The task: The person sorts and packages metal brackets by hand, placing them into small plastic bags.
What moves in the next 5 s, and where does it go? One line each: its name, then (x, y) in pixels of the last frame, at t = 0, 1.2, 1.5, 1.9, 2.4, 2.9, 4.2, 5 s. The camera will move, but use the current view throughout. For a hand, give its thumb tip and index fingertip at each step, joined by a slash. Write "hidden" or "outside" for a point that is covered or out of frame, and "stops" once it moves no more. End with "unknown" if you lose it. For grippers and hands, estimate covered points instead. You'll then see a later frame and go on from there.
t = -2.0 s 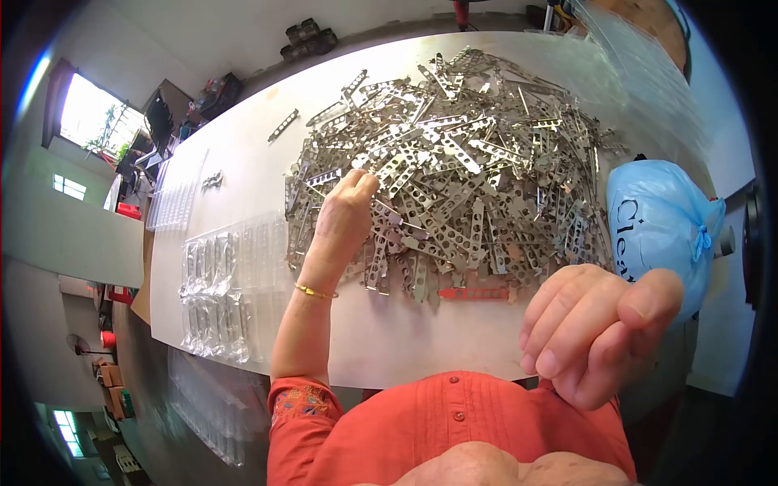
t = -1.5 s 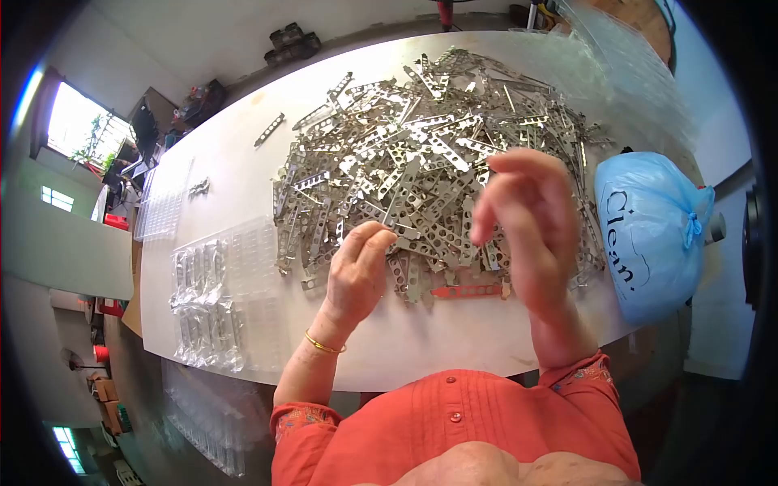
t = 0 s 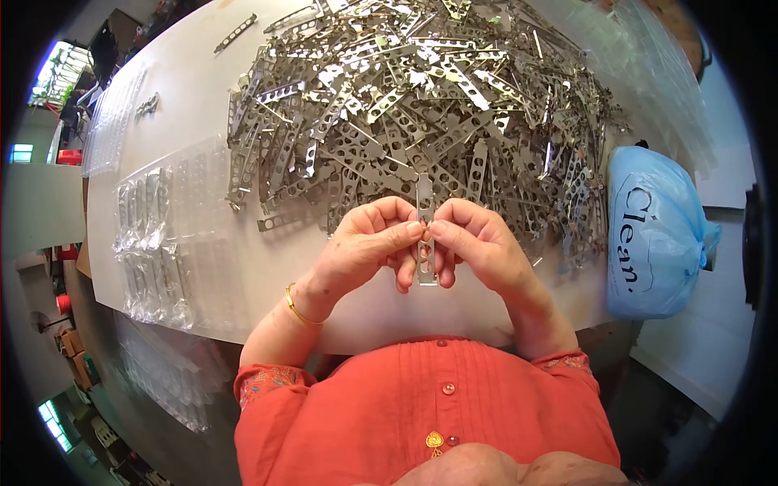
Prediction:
perforated metal bracket: (425, 231) (421, 239) (424, 236) (419, 232) (444, 221) (449, 229) (479, 203) (461, 214)
perforated metal bracket: hidden hidden hidden hidden hidden hidden (442, 252) (408, 217)
left hand: (417, 220)/(421, 228) (422, 238)/(411, 235) (429, 249)/(414, 246) (420, 243)/(413, 234) (381, 191)/(375, 187) (322, 142)/(322, 140) (454, 263)/(452, 247) (405, 216)/(413, 227)
right hand: (438, 223)/(435, 238) (427, 234)/(424, 243) (422, 242)/(420, 248) (427, 231)/(424, 232) (458, 204)/(456, 206) (454, 219)/(454, 220) (467, 201)/(489, 208) (468, 205)/(464, 210)

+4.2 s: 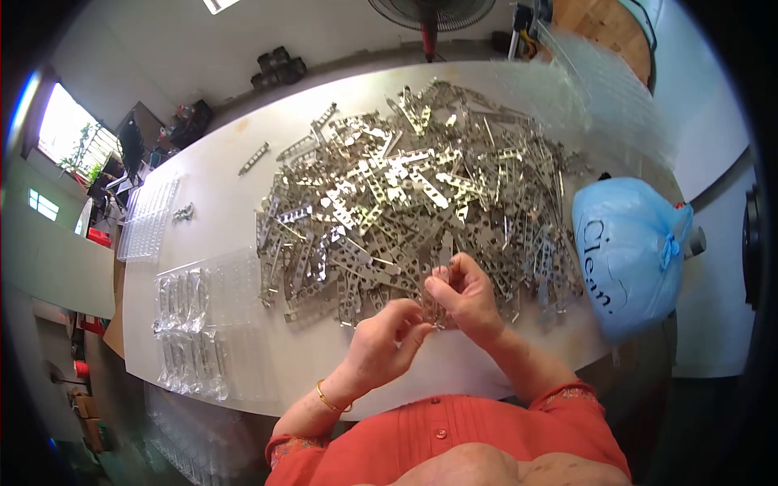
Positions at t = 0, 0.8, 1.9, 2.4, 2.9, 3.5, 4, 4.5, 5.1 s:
perforated metal bracket: (441, 279) (427, 290) (421, 299) (421, 302) (420, 302) (420, 301) (411, 306) (407, 311) (403, 308)
perforated metal bracket: (416, 318) (392, 299) (406, 302) (407, 304) (406, 305) (407, 304) (409, 309) (404, 312) (398, 310)
left hand: (427, 325)/(423, 313) (389, 298)/(397, 305) (400, 303)/(407, 311) (400, 305)/(408, 314) (401, 306)/(409, 315) (401, 306)/(408, 314) (404, 312)/(412, 320) (402, 317)/(410, 320) (401, 312)/(401, 300)
right hand: (432, 279)/(450, 281) (430, 282)/(430, 286) (421, 293)/(423, 284) (420, 295)/(423, 286) (418, 297)/(422, 287) (419, 297)/(422, 288) (419, 297)/(415, 291) (416, 296)/(416, 295) (409, 310)/(409, 306)

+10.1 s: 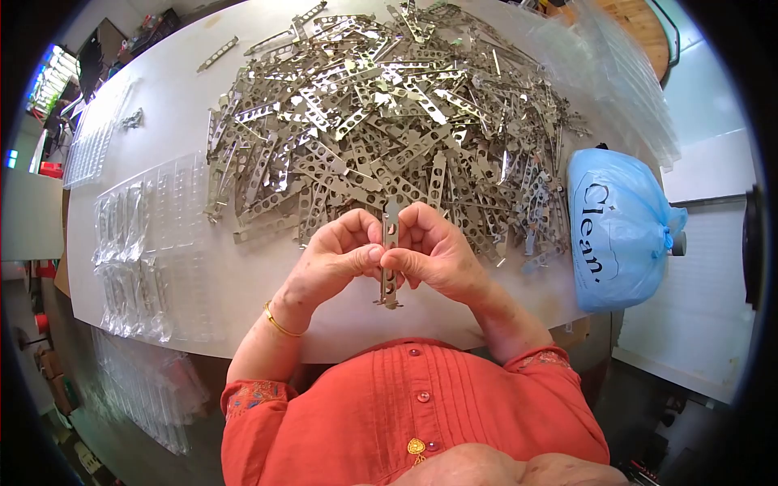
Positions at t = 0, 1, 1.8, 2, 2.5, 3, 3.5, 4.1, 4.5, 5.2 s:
perforated metal bracket: (390, 248) (397, 307) (403, 278) (404, 272) (407, 257) (404, 254) (408, 255) (389, 258) (352, 253) (372, 230)
perforated metal bracket: (388, 249) (394, 307) (400, 278) (402, 272) (405, 257) (402, 254) (406, 255) (387, 259) (351, 254) (370, 231)
small clear plastic bag: hidden hidden hidden hidden hidden hidden hidden (619, 227) (397, 215) (410, 199)
left hand: (379, 247)/(378, 234) (394, 303)/(410, 299) (412, 283)/(423, 277) (414, 282)/(415, 286) (403, 265)/(406, 275) (403, 263)/(404, 273) (405, 265)/(408, 274) (391, 259)/(398, 271) (350, 244)/(359, 261) (369, 237)/(382, 248)
right hand: (393, 254)/(398, 236) (414, 294)/(409, 261) (426, 274)/(440, 266) (441, 286)/(459, 267) (678, 264)/(680, 258) (650, 219)/(657, 217) (657, 223)/(660, 225) (632, 277)/(634, 264) (402, 314)/(398, 310) (417, 212)/(412, 211)

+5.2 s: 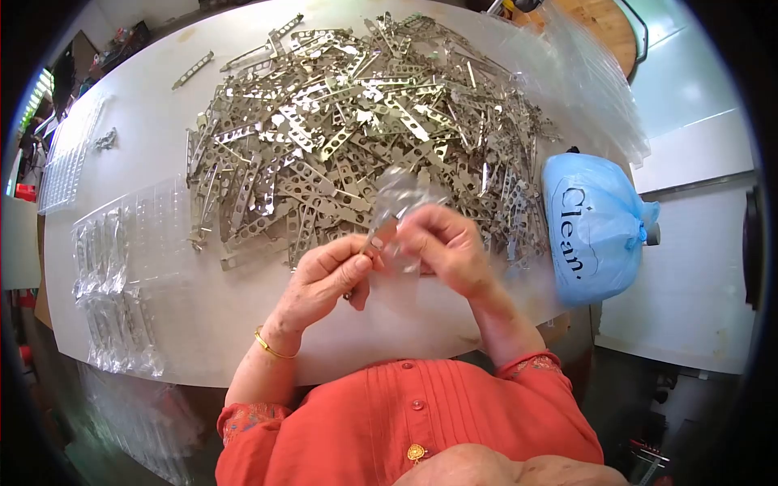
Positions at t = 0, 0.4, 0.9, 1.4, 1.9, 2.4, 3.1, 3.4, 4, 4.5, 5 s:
perforated metal bracket: (370, 252) (356, 233) (351, 232) (360, 234) (349, 225) (358, 234) (382, 243) (385, 248) (386, 273) (387, 259) (399, 265)
perforated metal bracket: (368, 253) (354, 235) (350, 233) (358, 234) (348, 227) (357, 235) (381, 243) (383, 249) (384, 273) (385, 259) (398, 265)
small clear plastic bag: (404, 219) (450, 191) (432, 200) (445, 218) (445, 219) (466, 208) (445, 226) (431, 246) (424, 278) (443, 237) (447, 259)
left hand: (369, 259)/(380, 268) (351, 239)/(371, 240) (349, 235)/(367, 243) (360, 240)/(368, 245) (346, 236)/(363, 242) (354, 241)/(370, 251) (384, 260)/(378, 228) (381, 272)/(382, 232) (388, 289)/(395, 254) (378, 273)/(383, 274) (386, 273)/(386, 267)
right hand: (412, 230)/(406, 230) (492, 178)/(479, 179) (467, 195)/(461, 192) (429, 225)/(419, 204) (446, 202)/(441, 209) (467, 192)/(452, 205) (443, 208)/(443, 217) (412, 241)/(414, 230) (391, 291)/(404, 269) (427, 251)/(410, 238) (391, 287)/(401, 276)

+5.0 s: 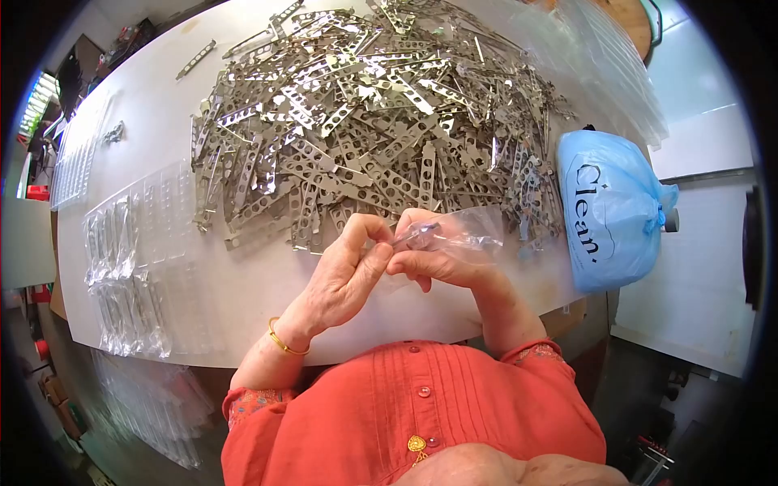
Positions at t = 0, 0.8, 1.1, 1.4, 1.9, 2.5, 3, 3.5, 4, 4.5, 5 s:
perforated metal bracket: (399, 241) (400, 246) (404, 250) (399, 242) (389, 229) (393, 230) (408, 242) (405, 254) (412, 216) (408, 200) (410, 205)
perforated metal bracket: (397, 241) (398, 246) (403, 250) (398, 242) (388, 229) (392, 231) (406, 242) (404, 255) (411, 217) (408, 198) (410, 202)
small clear plastic bag: (450, 234) (431, 225) (429, 240) (423, 227) (405, 213) (407, 221) (413, 243) (412, 255) (404, 224) stops
left hand: (384, 249)/(386, 243) (383, 251)/(382, 248) (401, 259)/(407, 247) (391, 255)/(398, 249) (377, 240)/(377, 236) (384, 249)/(380, 242) (362, 239)/(379, 236) (376, 270)/(380, 265) (341, 232)/(339, 228) (354, 230)/(350, 195) (359, 229)/(349, 224)
right hand: (389, 264)/(402, 253) (386, 272)/(375, 204) (377, 287)/(362, 216) (382, 290)/(360, 218) (415, 226)/(399, 201) (405, 229)/(403, 219) (440, 202)/(435, 211) (436, 208)/(430, 219) (467, 180)/(456, 173) (458, 191)/(452, 185) (443, 199)/(438, 192)

